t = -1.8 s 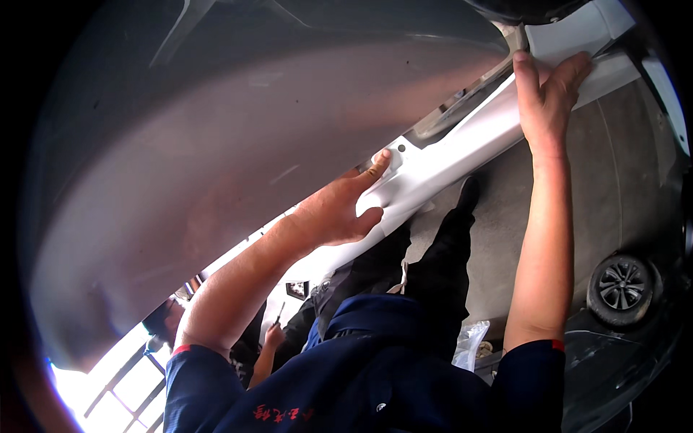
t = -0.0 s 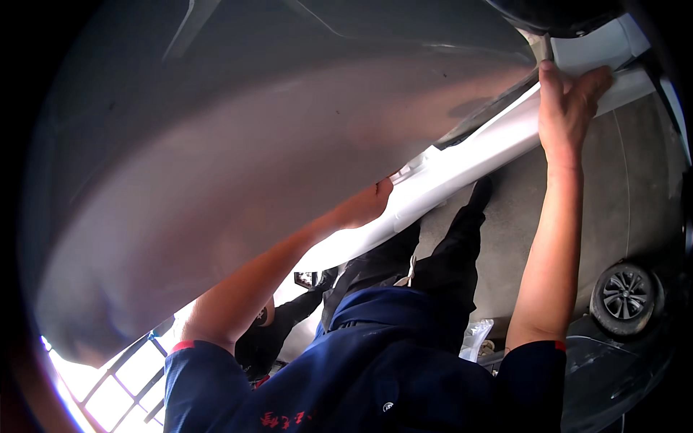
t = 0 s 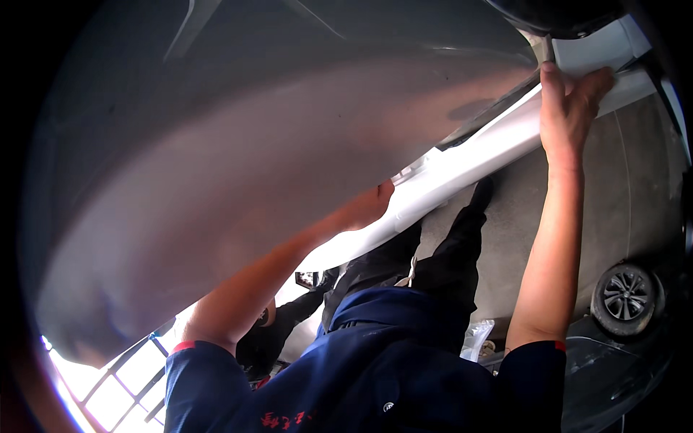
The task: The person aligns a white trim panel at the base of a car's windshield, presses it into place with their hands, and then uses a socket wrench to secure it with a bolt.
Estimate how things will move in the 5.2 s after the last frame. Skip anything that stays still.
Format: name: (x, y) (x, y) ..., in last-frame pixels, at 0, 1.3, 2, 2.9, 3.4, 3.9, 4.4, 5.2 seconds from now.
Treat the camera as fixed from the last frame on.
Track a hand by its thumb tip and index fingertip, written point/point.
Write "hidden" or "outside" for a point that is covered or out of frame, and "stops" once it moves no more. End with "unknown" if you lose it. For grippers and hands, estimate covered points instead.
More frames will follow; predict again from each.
white fender trim panel: (479, 152) (502, 128) (546, 87) (527, 89) (531, 81) (529, 85) (527, 96) (567, 115)
small metal bolt: hidden hidden hidden hidden hidden (517, 118) (529, 142) hidden
left hand: (386, 173)/(400, 157) (413, 196)/(395, 157) (534, 116)/(507, 64) (520, 95)/(498, 73) (521, 90)/(497, 67) (507, 119)/(495, 78) (512, 129)/(503, 126) (544, 138)/(518, 112)
right hand: (540, 61)/(595, 65) (539, 92)/(596, 74) (557, 113)/(588, 73) (549, 173)/(558, 168) (532, 160)/(540, 152) (534, 150)/(537, 141) (541, 151)/(543, 142) (594, 127)/(590, 114)

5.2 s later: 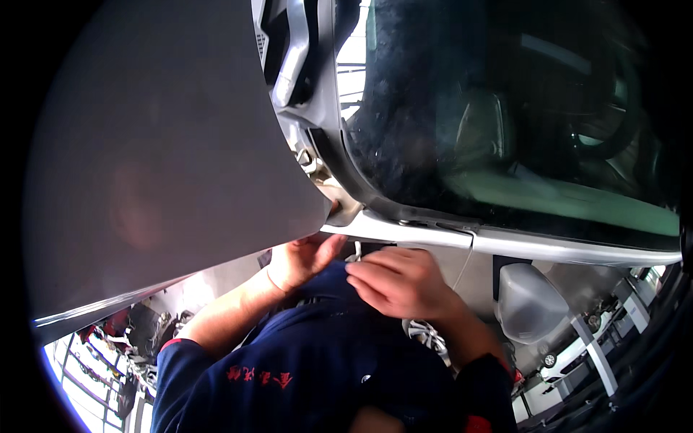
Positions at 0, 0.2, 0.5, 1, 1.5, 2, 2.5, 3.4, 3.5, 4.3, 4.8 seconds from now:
black rubber trim strip: (363, 195) (363, 195) (363, 195) (363, 195) (363, 195) (363, 195) (363, 195) (363, 195) (363, 195) (383, 207) (378, 207)
left hand: (336, 237)/(328, 204) (340, 235)/(331, 204) (350, 229)/(344, 210) (350, 228)/(345, 206) (346, 236)/(338, 208) (345, 242)/(336, 205) (352, 235)/(345, 221) (351, 233)/(344, 200) (349, 235)/(340, 200) (359, 235)/(342, 195) (372, 233)/(346, 191)
right hand: (362, 273)/(361, 266) (428, 235)/(432, 232) (426, 211)/(434, 207) (424, 208)/(420, 207) (425, 213)/(429, 214) (420, 210)/(423, 208) (417, 208)/(419, 204) (438, 216)/(436, 205) (459, 221)/(460, 210) (488, 213)/(486, 207) (473, 220)/(473, 212)

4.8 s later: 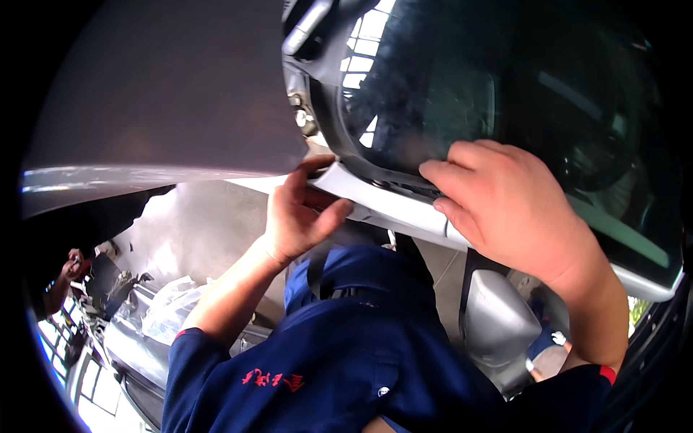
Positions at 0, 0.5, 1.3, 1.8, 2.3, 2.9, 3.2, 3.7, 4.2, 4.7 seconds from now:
white fender trim panel: (357, 193) (358, 195) (388, 212) (392, 216) (405, 220) (412, 216) (406, 215) (400, 220) (348, 240) (348, 240)
black rubber trim strip: (357, 165) (354, 164) (351, 162) (365, 173) (370, 171) (372, 170) (367, 175) (365, 185) (351, 194) (337, 211)
left hand: (346, 205)/(329, 157) (353, 200)/(328, 162) (374, 189)/(332, 163) (384, 187)/(327, 169) (397, 192)/(310, 143) (384, 193)/(337, 133) (384, 196)/(341, 149) (378, 206)/(343, 154) (347, 213)/(338, 160) (344, 223)/(339, 171)
right hand: (456, 197)/(457, 187) (441, 188)/(449, 184) (426, 171)/(442, 167) (436, 201)/(448, 194) (446, 219)/(439, 191) (445, 218)/(439, 193) (467, 214)/(454, 189) (462, 221)/(464, 216) (442, 225)/(449, 222) (438, 228)/(450, 234)

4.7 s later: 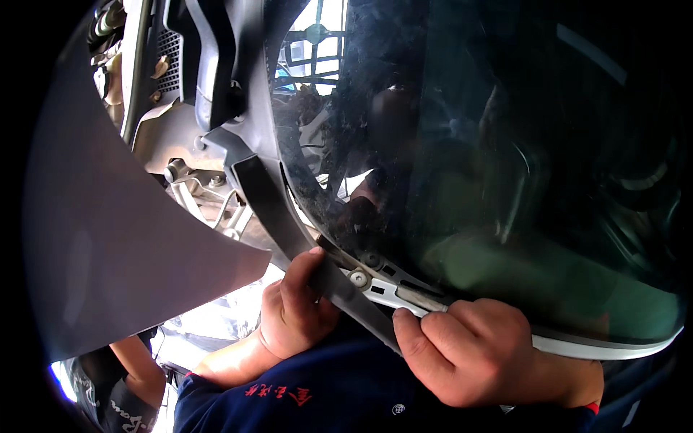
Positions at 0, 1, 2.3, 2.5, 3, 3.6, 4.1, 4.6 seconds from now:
black rubber trim strip: (319, 271) (324, 268) (309, 216) (333, 229) (330, 249) (340, 212) (325, 188) (295, 198)
left hand: (328, 284)/(309, 243) (326, 276)/(312, 239) (350, 242)/(313, 199) (351, 252)/(326, 211) (360, 245)/(339, 225) (338, 198)/(350, 146) (343, 172)/(324, 141) (323, 205)/(328, 187)
right hand: (416, 321)/(429, 328) (435, 313)/(448, 326) (384, 295)/(395, 305) (287, 285)/(288, 287) (271, 247)/(272, 262) (225, 221)/(225, 220) (296, 226)/(297, 225) (341, 259)/(343, 258)

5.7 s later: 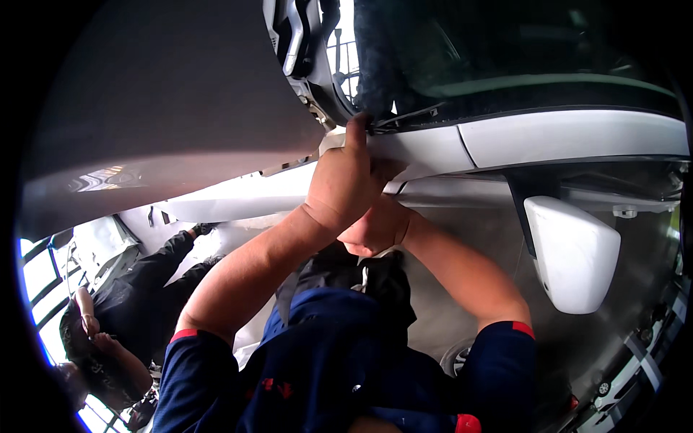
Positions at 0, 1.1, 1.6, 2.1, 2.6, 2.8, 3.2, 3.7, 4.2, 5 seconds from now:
black rubber trim strip: (377, 123) (399, 136) (396, 112) (399, 109) (399, 115) (398, 118) (398, 122) (387, 137) (392, 148) (390, 146)
ratchet socket wrench: hidden hidden hidden hidden (128, 333) (121, 322) hidden outside outside outside
left hand: (396, 162)/(360, 113) (400, 167)/(364, 115) (408, 155)/(369, 98) (414, 150)/(369, 89) (202, 299)/(200, 288) (165, 361)/(163, 354) (408, 157)/(367, 97) (402, 175)/(359, 113) (407, 187)/(364, 117) (409, 182)/(365, 109)
right hand: (350, 235)/(358, 232) (480, 163)/(468, 143) (126, 246)/(113, 242) (100, 285)/(97, 269) (99, 321)/(118, 276) (91, 264)/(105, 249) outside/(217, 1) (412, 12)/(415, 18) (393, 45)/(397, 56) (385, 48)/(416, 45)

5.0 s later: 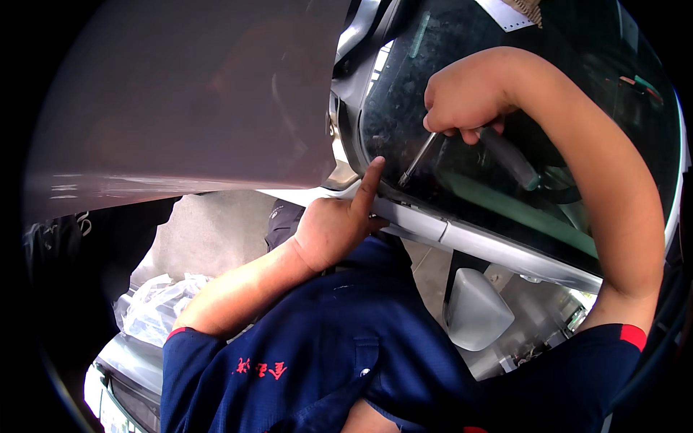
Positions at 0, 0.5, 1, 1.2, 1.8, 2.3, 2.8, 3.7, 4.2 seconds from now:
ratchet socket wrench: (480, 132) (490, 134) (474, 153) (472, 152) (488, 149) (485, 151) (478, 158) (434, 165) (436, 198)
left hand: (380, 221)/(377, 151) (375, 224)/(372, 154) (374, 223)/(363, 151) (372, 222)/(360, 152) (369, 220)/(371, 150) (369, 223)/(368, 158) (373, 223)/(369, 167) stops
right hand: (436, 118)/(459, 130) (434, 123)/(453, 130) (430, 117)/(435, 128) (432, 113)/(434, 127) (443, 111)/(441, 129) (442, 109)/(444, 127) (442, 108)/(444, 127) (442, 100)/(454, 121) (444, 114)/(443, 137)

